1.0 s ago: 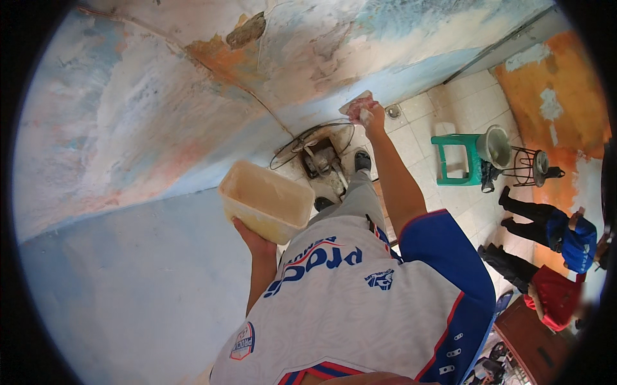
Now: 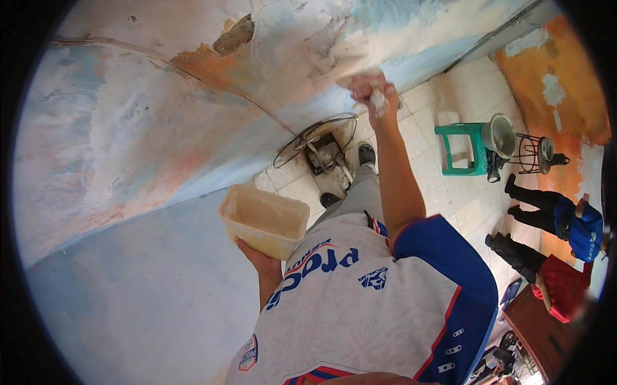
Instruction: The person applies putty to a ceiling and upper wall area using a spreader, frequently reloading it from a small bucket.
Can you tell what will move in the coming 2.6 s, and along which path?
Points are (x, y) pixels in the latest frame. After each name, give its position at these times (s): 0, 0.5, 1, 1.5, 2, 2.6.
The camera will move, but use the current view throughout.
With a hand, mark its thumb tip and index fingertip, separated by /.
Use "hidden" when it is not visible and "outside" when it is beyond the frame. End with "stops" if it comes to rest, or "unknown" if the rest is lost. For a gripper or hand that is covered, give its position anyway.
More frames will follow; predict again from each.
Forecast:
cream rectangular plastic putty tub: (263, 220) (261, 210) (263, 212) (267, 211) (270, 215) (276, 212)
reddish putty spreader: (362, 84) (372, 53) (346, 78) (346, 81) (368, 55) (383, 41)
right hand: (373, 80)/(365, 88) (388, 50)/(375, 52) (354, 78)/(350, 88) (357, 83)/(355, 87) (381, 52)/(375, 57) (402, 46)/(389, 44)

